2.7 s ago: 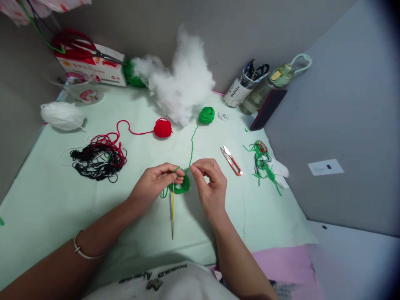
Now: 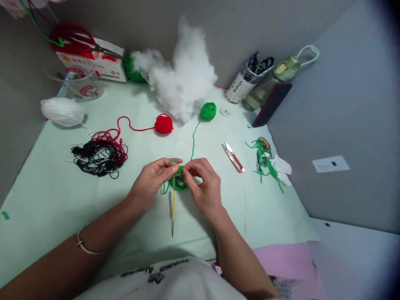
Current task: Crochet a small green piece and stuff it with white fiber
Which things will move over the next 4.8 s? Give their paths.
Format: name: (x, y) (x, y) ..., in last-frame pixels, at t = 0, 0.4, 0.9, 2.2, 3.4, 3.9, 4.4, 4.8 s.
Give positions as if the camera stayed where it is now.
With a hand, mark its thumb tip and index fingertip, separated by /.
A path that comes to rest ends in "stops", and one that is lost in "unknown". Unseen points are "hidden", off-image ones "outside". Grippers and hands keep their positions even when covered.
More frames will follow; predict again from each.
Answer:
orange thread snips: (234, 157) (234, 157) (234, 157) (234, 157) (232, 155) (207, 164) (197, 170) (195, 173)
left hand: (181, 166)/(179, 167) (181, 165)/(181, 164) (182, 166)/(180, 167) (181, 171)/(171, 172) (179, 168)/(172, 168) (181, 170)/(172, 169) (183, 172)/(173, 172) (185, 173)/(177, 172)
right hand: (186, 170)/(182, 173) (188, 166)/(184, 169) (187, 168)/(185, 170) (187, 174)/(185, 178) (232, 159)/(232, 154) (208, 165)/(201, 164) (191, 173)/(190, 169) (190, 178)/(189, 173)

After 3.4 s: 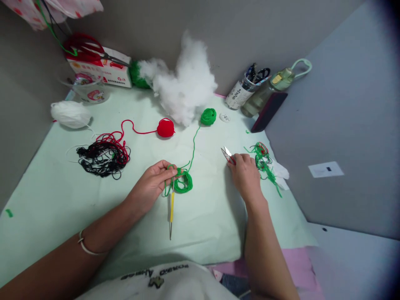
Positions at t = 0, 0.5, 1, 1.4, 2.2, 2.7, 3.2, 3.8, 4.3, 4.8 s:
orange thread snips: (231, 158) (207, 167) (198, 172) (197, 174) (185, 162) (192, 164) (198, 161) (209, 158) (196, 178) (202, 173)
short green yarn scrap: hidden hidden hidden hidden hidden hidden hidden (190, 169) (187, 165) (183, 155)
left hand: (180, 170)/(174, 170) (183, 172)/(174, 171) (185, 173)/(175, 173) (186, 174)/(179, 174) (181, 171)/(173, 174) (184, 171)/(174, 169) (184, 171)/(181, 169) (186, 175)/(184, 171) (185, 175)/(180, 171) (188, 178)/(180, 174)
right hand: (231, 163)/(231, 158) (208, 168)/(202, 166) (192, 175)/(191, 171) (191, 180)/(189, 175) (180, 167)/(175, 166) (182, 170)/(182, 170) (185, 165)/(186, 168) (194, 159)/(194, 159) (194, 175)/(198, 190) (203, 169)/(200, 182)

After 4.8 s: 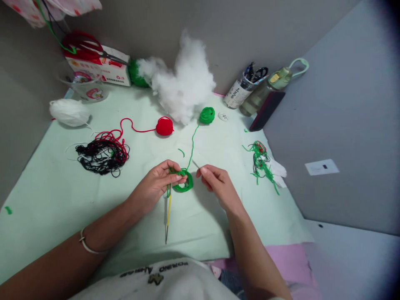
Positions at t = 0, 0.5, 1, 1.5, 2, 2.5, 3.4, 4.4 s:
yellow crochet hook: (169, 211) (169, 211) (168, 212) (177, 215) (252, 172) (205, 155) (218, 152) (214, 158)
orange thread snips: (200, 169) (211, 162) stops
small green crochet piece: (182, 172) (183, 176) (182, 175) (181, 174) (187, 158) (192, 151) (197, 146) (194, 144)
left hand: (186, 175)/(179, 171) (186, 177)/(181, 174) (185, 177)/(180, 172) (183, 174)/(182, 170) (187, 132)/(202, 137) (200, 125)/(208, 125) (200, 150)/(196, 145) (199, 141)/(195, 142)
right hand: (201, 166)/(198, 179) (189, 175)/(184, 175) (196, 174)/(190, 176) (173, 203)/(165, 203) (227, 154)/(220, 155) (198, 148)/(192, 145) (199, 147)/(202, 143) (197, 148)/(201, 142)

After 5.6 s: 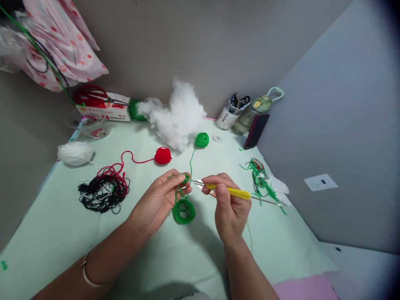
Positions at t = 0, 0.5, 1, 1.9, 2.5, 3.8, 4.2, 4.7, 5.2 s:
yellow crochet hook: (229, 190) (227, 191) (216, 190) (268, 184) (229, 187) (227, 185) (225, 182) (220, 184) (219, 183)
small green crochet piece: (186, 180) (187, 180) (191, 183) (245, 184) (203, 185) (196, 187) stops
left hand: (190, 174)/(182, 181) (191, 175)/(182, 181) (196, 178)/(194, 183) unknown
right hand: (217, 182)/(203, 182) (216, 183)/(202, 181) (195, 184)/(191, 180) (252, 186)/(260, 187) (205, 183)/(211, 182) (211, 178)/(206, 176) (211, 176)/(206, 174) (200, 184)/(202, 179) (199, 183)/(203, 179)

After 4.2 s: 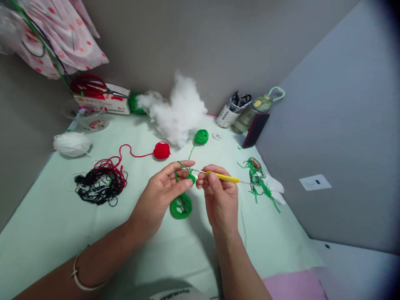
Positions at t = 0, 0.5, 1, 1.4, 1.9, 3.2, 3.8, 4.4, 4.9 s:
yellow crochet hook: (223, 177) (218, 179) (217, 178) (223, 179) (228, 179) (236, 182) (207, 223) (221, 203) (230, 183)
right hand: (210, 171)/(205, 169) (198, 178)/(200, 174) (197, 177)/(201, 174) (205, 175)/(202, 174) (217, 173)/(205, 176) (220, 179)/(209, 179) (196, 193)/(188, 185) (201, 187)/(193, 181) (212, 177)/(204, 176)

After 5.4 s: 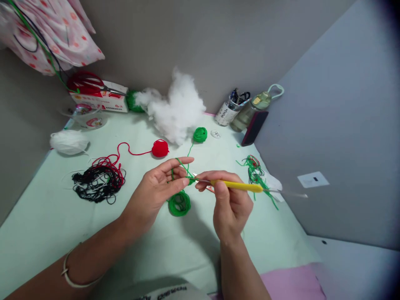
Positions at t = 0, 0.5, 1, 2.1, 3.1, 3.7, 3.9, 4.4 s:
yellow crochet hook: (236, 185) (237, 192) (230, 185) (236, 187) (225, 196) (229, 180) (230, 178) (232, 174)
left hand: (192, 177)/(192, 159) (192, 172)/(194, 159) (198, 179)/(198, 162) (195, 178)/(195, 161) (196, 179)/(195, 160) (197, 178)/(196, 162) (194, 176)/(195, 165) (191, 176)/(198, 167)
right hand: (217, 181)/(206, 178) (212, 184)/(204, 177) (207, 180)/(198, 175) (217, 182)/(206, 179) (203, 185)/(193, 178) (212, 176)/(202, 174) (216, 173)/(205, 172) (221, 171)/(212, 173)

